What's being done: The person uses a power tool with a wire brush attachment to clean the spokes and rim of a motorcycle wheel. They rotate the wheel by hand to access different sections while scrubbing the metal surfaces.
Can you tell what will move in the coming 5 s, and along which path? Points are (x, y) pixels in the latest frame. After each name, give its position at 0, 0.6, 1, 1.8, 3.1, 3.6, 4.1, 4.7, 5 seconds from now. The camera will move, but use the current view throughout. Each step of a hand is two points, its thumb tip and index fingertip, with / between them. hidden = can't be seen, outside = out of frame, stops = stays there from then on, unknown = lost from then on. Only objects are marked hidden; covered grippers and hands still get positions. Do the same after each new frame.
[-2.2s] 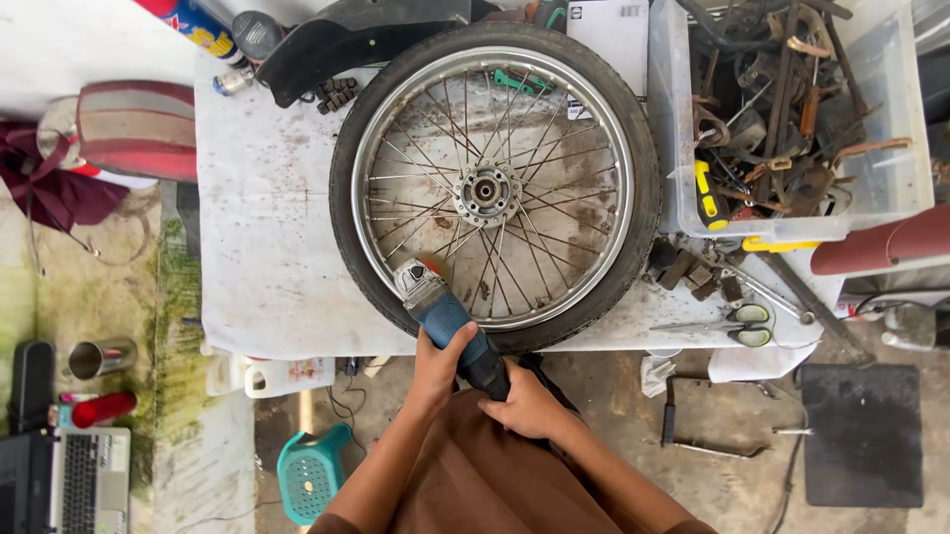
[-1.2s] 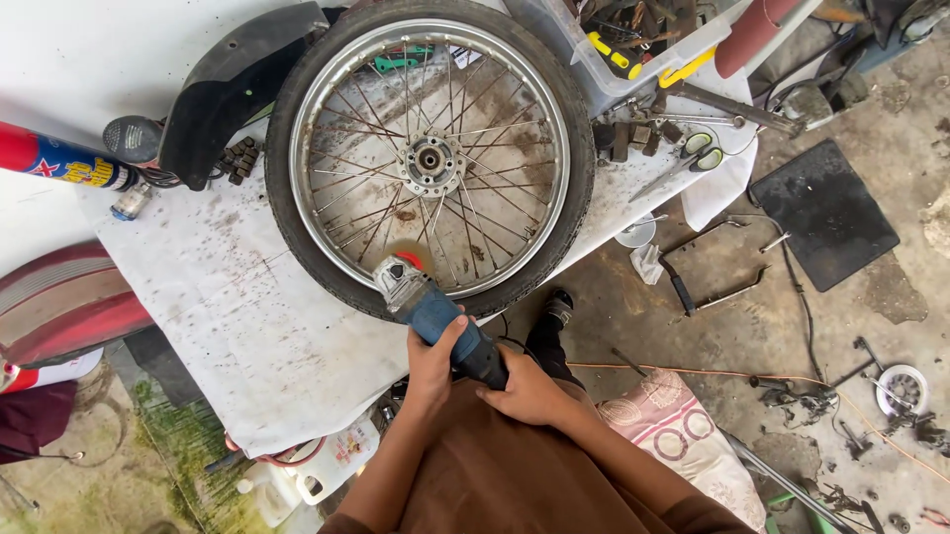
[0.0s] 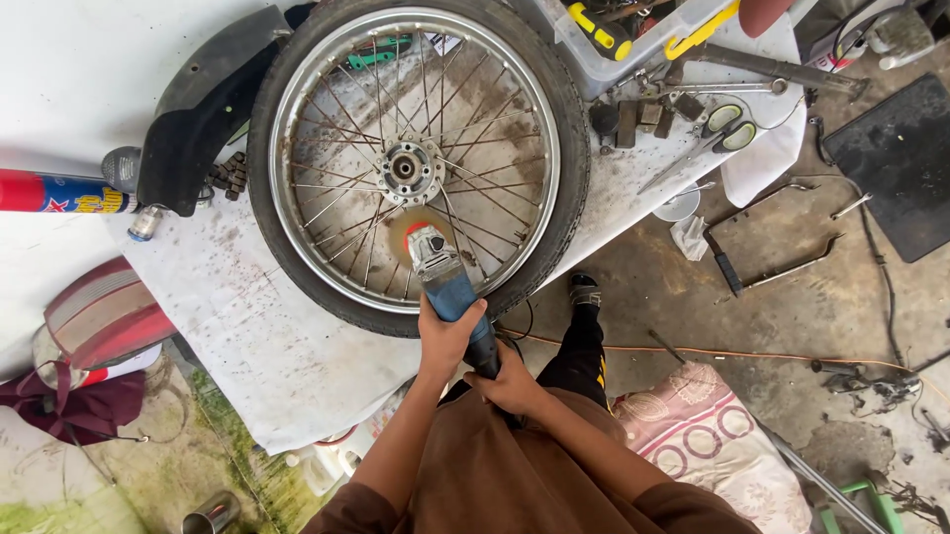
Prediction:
blue angle grinder with wire brush: (453, 297) (466, 293) (429, 308) (419, 329) (257, 367) (263, 370) (298, 394) (323, 426) (312, 427)
spoked motorcycle wheel: (414, 166) (414, 166) (414, 166) (414, 166) (420, 185) (424, 232) (395, 218) (402, 213) (416, 206)
left hand: (484, 301)/(441, 281) (493, 300)/(447, 274) (467, 309)/(420, 284) (445, 312)/(428, 314) (270, 363)/(271, 343) (267, 365)/(270, 347) (308, 387)/(305, 369) (330, 416)/(321, 402) (324, 418)/(315, 402)
right hand: (465, 375)/(473, 368) (459, 372)/(464, 367) (449, 375)/(458, 364) (484, 377)/(474, 350) (422, 252)/(469, 233) (426, 294)/(472, 273) (398, 274)/(446, 234) (464, 295)/(454, 222) (507, 245)/(464, 189)

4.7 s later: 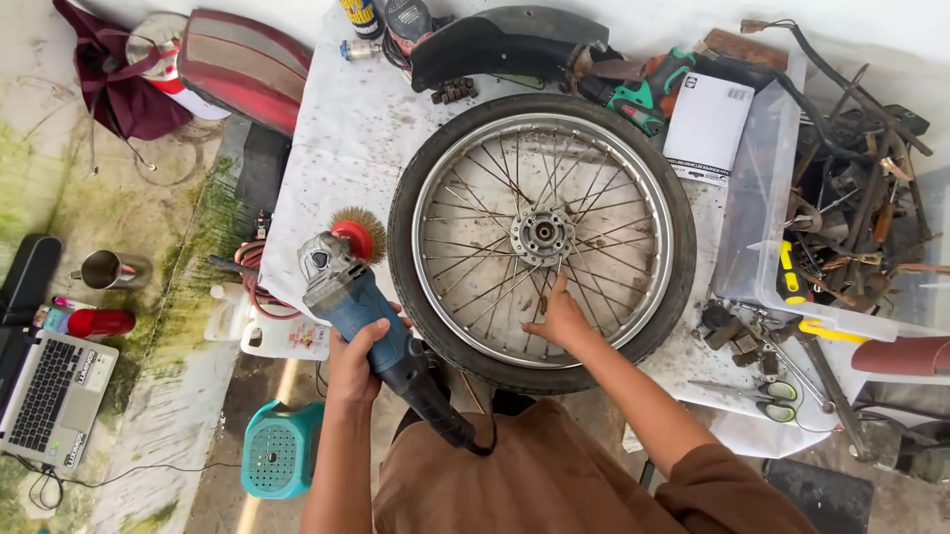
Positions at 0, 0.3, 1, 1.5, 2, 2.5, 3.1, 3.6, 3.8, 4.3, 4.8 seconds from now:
blue angle grinder with wire brush: (371, 322) (363, 314) (355, 317) (354, 320) (369, 324) (367, 339) (403, 334) (519, 311) (518, 303) (488, 305) (484, 289)
left hand: (387, 322)/(381, 303) (382, 319)/(377, 299) (371, 317)/(367, 300) (371, 320)/(365, 303) (386, 323)/(381, 310) (382, 336)/(374, 322) (427, 332)/(416, 323) (553, 312)/(519, 304) (546, 307)/(513, 290) (514, 301)/(494, 289) (512, 275)/(499, 279)
right hand: (522, 330)/(563, 278) (578, 327)/(589, 265) (599, 291)/(592, 241) (572, 314)/(587, 274) (561, 317)/(583, 276) (592, 305)/(597, 265) (442, 437)/(451, 411) (540, 392)/(544, 375) (528, 386)/(540, 382) (493, 385)/(507, 381) (490, 366)/(504, 362)

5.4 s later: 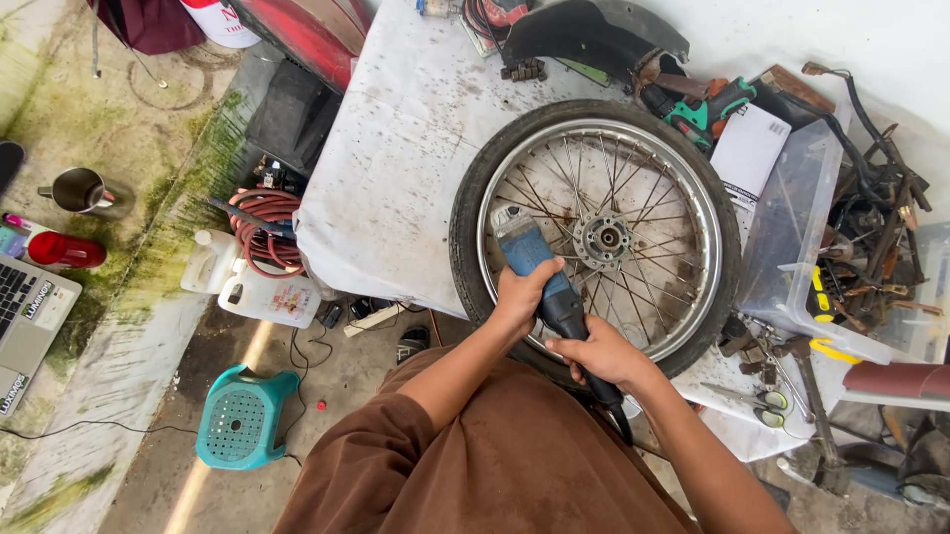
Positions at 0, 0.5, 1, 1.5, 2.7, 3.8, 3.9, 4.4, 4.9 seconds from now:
blue angle grinder with wire brush: (537, 267) (542, 258) (545, 251) (544, 250) (545, 244) (555, 245) (554, 245) (543, 248) (545, 247)
left hand: (568, 254)/(541, 263) (576, 249)/(542, 253) (580, 241)/(545, 247) (574, 241)/(543, 249) (577, 234)/(543, 240) (596, 228)/(551, 235) (596, 230)/(552, 238) (580, 236)/(547, 243) (579, 238)/(548, 245)
right hand: (548, 343)/(560, 343) (546, 335)/(559, 339) (553, 331)/(564, 329) (558, 329)/(568, 327) stops

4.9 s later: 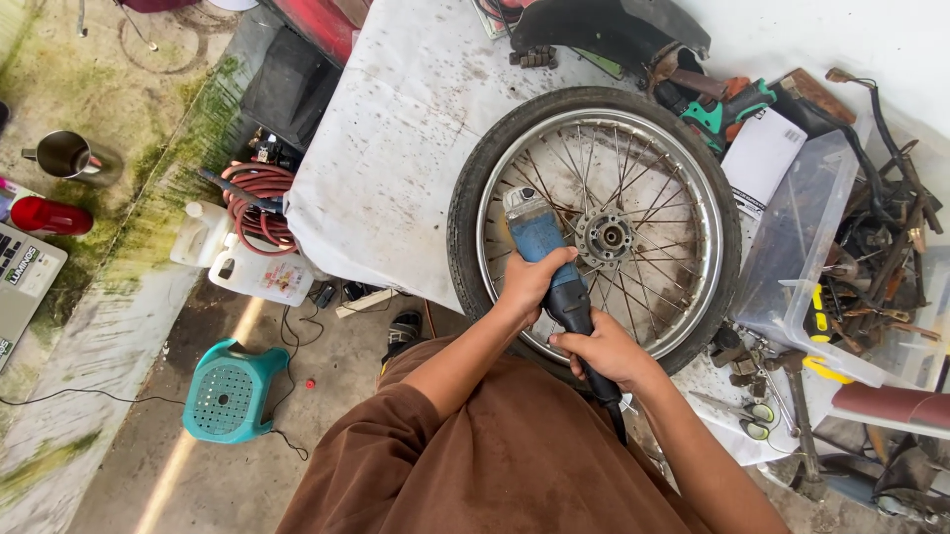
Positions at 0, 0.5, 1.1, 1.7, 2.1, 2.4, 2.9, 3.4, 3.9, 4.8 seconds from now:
blue angle grinder with wire brush: (545, 252) (542, 251) (556, 261) (602, 290) (566, 272) (537, 262) (533, 261) (546, 263) stops
left hand: (580, 246)/(548, 249) (576, 242)/(542, 247) (590, 259)/(558, 256) (650, 302)/(610, 278) (609, 291)/(569, 260) (578, 280)/(533, 250) (588, 275)/(517, 246) (595, 272)/(532, 251) (587, 267)/(532, 251) (587, 276)/(541, 253)
right hand: (556, 339)/(565, 333) (555, 337)/(561, 331) (560, 345)/(567, 343) (572, 380)/(586, 377) (530, 357)/(541, 353) (505, 343)/(512, 342) (508, 342)/(514, 336) (531, 349)/(537, 339) (531, 343)/(531, 334) (519, 340)/(526, 333)

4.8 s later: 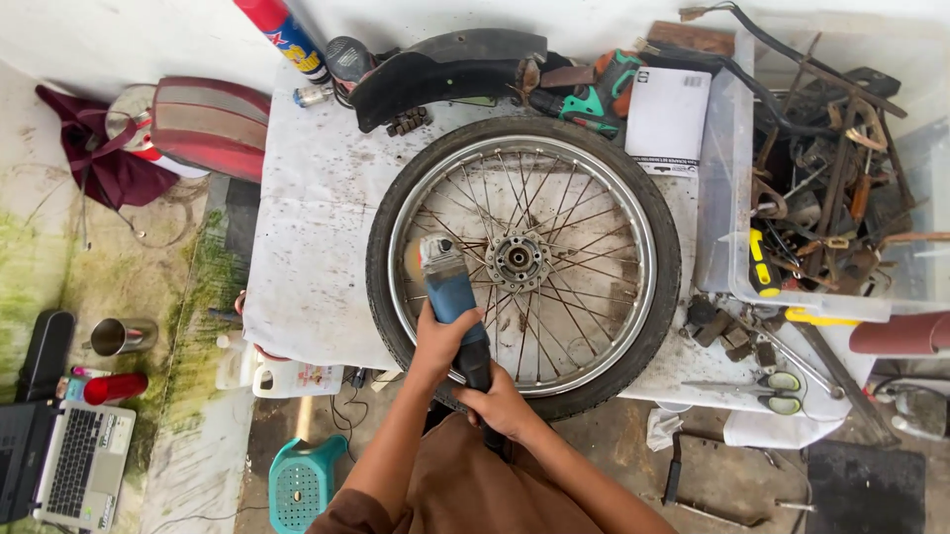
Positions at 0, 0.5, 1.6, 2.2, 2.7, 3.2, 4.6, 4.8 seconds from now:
blue angle grinder with wire brush: (454, 304) (434, 302) (418, 310) (438, 316) (433, 317) (456, 339) (461, 366) (448, 368)
left hand: (490, 313)/(455, 301) (455, 316)/(438, 292) (434, 328)/(421, 302) (452, 341)/(442, 312) (462, 346)/(439, 306) (495, 360)/(452, 323) (502, 372)/(446, 346) (492, 370)/(432, 350)
right hand: (452, 392)/(461, 383) (400, 377)/(410, 375) (374, 377)/(388, 377) (387, 380)/(399, 384) (389, 390)/(398, 384) (435, 426)/(440, 420) (472, 453)/(476, 446) (459, 454)/(462, 446)

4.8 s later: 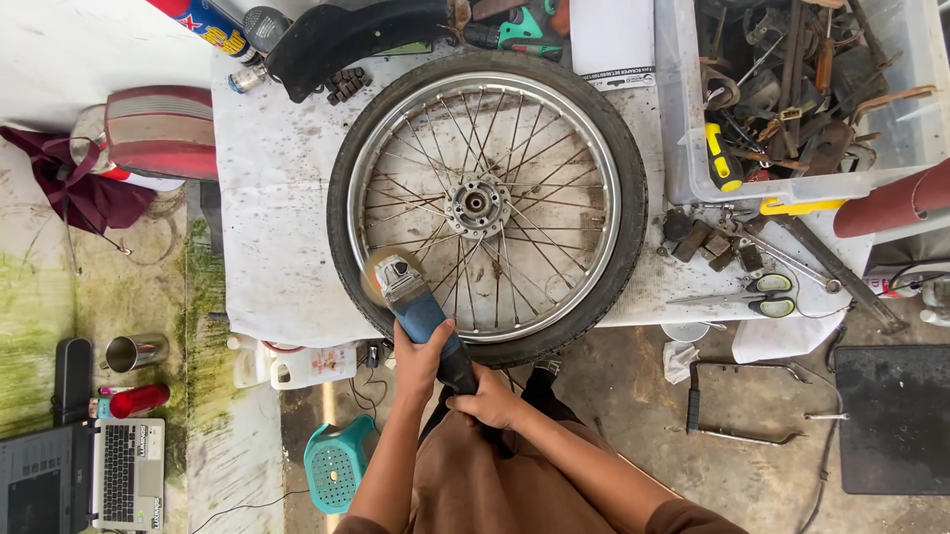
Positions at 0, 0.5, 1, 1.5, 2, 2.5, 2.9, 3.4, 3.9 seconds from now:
blue angle grinder with wire brush: (423, 322) (446, 305) (435, 308) (433, 265) (429, 260) (430, 254) (428, 257) (418, 284) (396, 267)
left hand: (461, 314)/(406, 307) (477, 307)/(424, 295) (466, 307)/(429, 298) (465, 254)/(437, 260) (458, 248)/(429, 261) (457, 246)/(431, 257) (457, 250)/(429, 261) (447, 268)/(418, 279) (436, 272)/(402, 262)
right hand: (449, 403)/(450, 395) (452, 387)/(459, 383) (456, 394)/(459, 390) (432, 354)/(436, 348) (425, 346)/(430, 346) (420, 342)/(426, 341) (424, 346)/(429, 342) (424, 369)/(432, 362) (398, 344)/(413, 337)

